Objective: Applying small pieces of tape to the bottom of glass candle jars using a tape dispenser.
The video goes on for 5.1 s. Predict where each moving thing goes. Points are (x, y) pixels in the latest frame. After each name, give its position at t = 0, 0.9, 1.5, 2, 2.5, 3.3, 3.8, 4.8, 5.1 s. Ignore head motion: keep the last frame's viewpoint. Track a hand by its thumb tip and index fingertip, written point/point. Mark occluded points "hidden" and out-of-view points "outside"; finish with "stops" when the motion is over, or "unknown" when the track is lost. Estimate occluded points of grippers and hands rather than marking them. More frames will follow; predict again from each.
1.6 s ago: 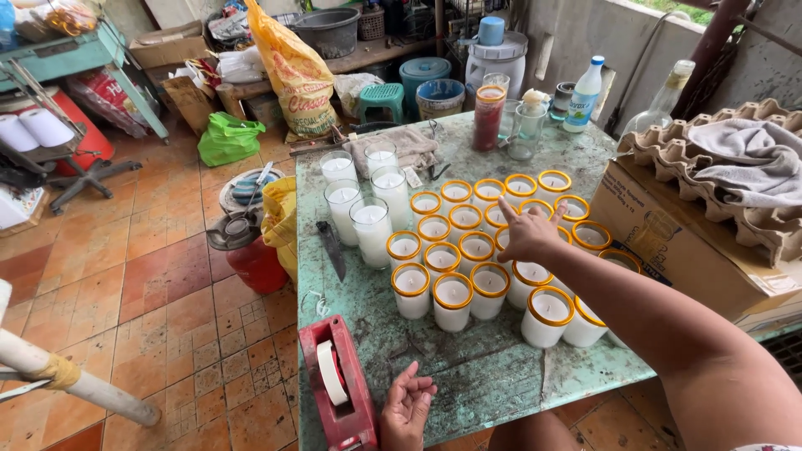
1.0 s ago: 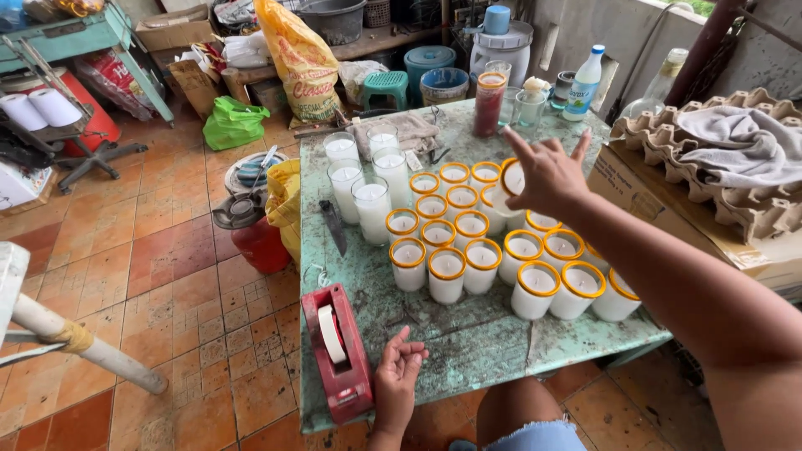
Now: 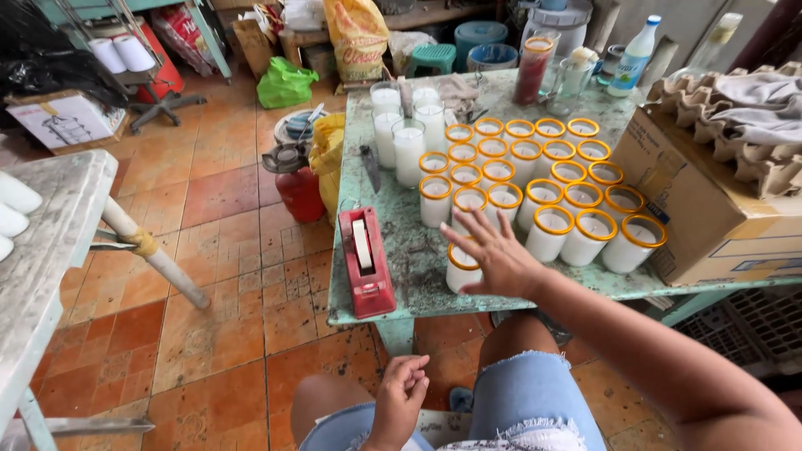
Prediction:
small piece of clear tape: hidden hidden hidden (373, 295) (387, 311) (446, 327) (469, 330) (458, 268) (457, 266)
left hand: (425, 377)/(427, 356) (367, 264)/(368, 279) (376, 269)/(371, 276) (377, 302)/(378, 310) (397, 309)/(399, 314) (442, 334)/(434, 334) (465, 331)/(460, 323) (467, 273)/(459, 272) (467, 270)/(457, 271)
right hand: (462, 296)/(441, 227) (388, 299)/(391, 277) (388, 296)/(390, 285) (389, 295)/(389, 284) (411, 296)/(402, 278) (453, 328)/(455, 282) (474, 330)/(482, 283) (469, 290)/(450, 249) (467, 290)/(450, 249)

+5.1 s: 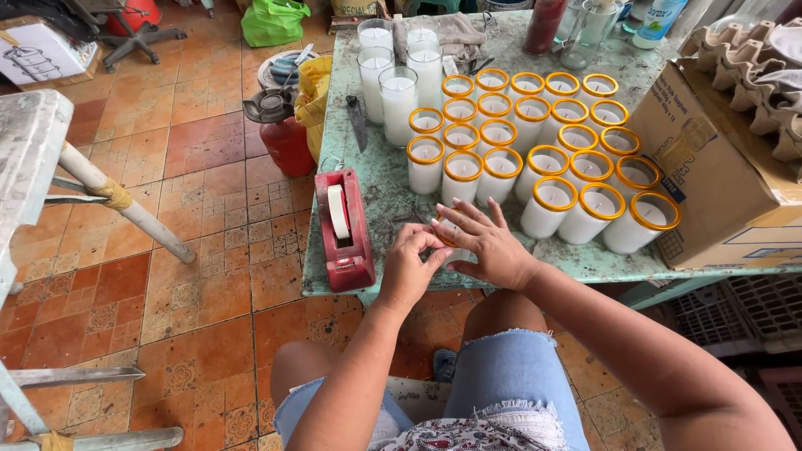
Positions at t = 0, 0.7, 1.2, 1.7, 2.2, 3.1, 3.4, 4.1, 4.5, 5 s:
left hand: (450, 250)/(439, 249) (476, 246)/(431, 200) (442, 244)/(422, 198) (486, 249)/(431, 200) (449, 260)/(414, 194) (427, 256)/(410, 230) (430, 273)/(413, 244) (402, 279)/(394, 251) (322, 239)/(340, 258) (340, 243)/(337, 251)
right hand: (450, 269)/(432, 225) (446, 259)/(437, 231) (451, 261)/(445, 228) (451, 262)/(491, 204) (448, 283)/(449, 209) (440, 272)/(479, 205) (429, 262)/(478, 206) (428, 262)/(489, 212) (379, 292)/(379, 263) (361, 268)/(364, 255)

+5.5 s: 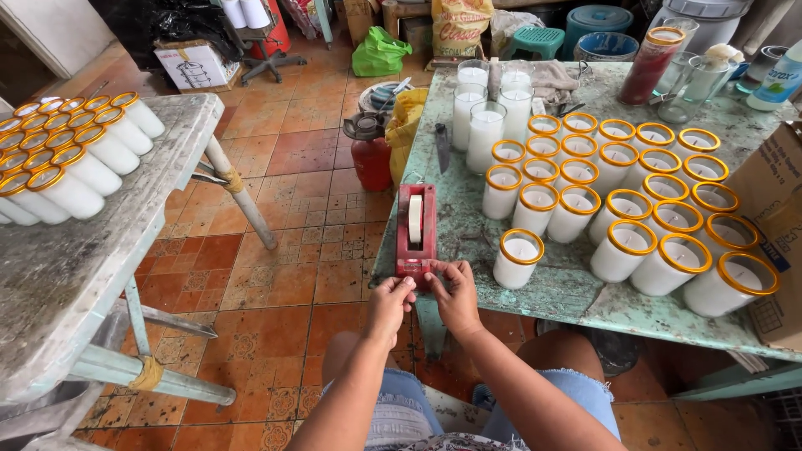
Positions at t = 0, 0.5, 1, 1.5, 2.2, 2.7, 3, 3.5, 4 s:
small piece of clear tape: (411, 276) (441, 307) hidden hidden (508, 256) (504, 256) (502, 257) hidden hidden
left hand: (412, 278)/(416, 285) (446, 309)/(443, 317) (499, 275)/(485, 273) (513, 270)/(499, 266) (517, 267)/(495, 258) (510, 262)/(498, 259) (510, 260)/(480, 254) (525, 273)/(493, 214) (531, 282)/(496, 214)
right hand: (428, 274)/(430, 263) (491, 291)/(507, 255) (512, 284)/(495, 240) (509, 287)/(497, 241) (508, 282)/(499, 243) (505, 278)/(499, 247) (506, 276)/(499, 247) (502, 283)/(537, 224) (503, 287)/(525, 230)

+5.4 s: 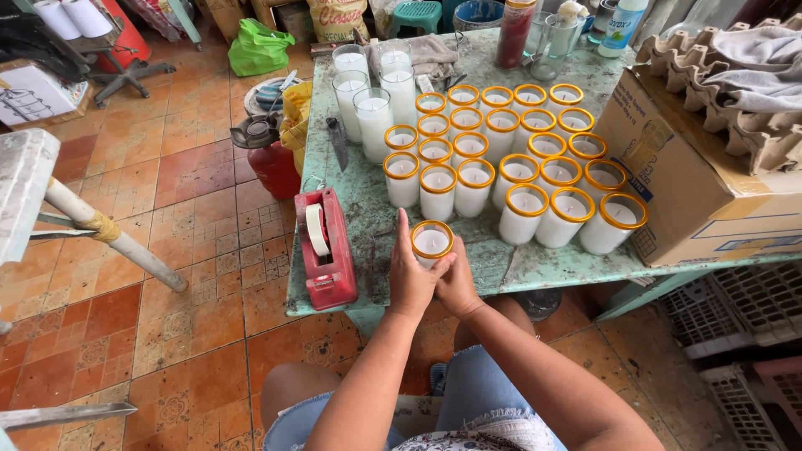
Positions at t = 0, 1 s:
left hand: (457, 258)/(396, 211) (416, 258)/(399, 215)

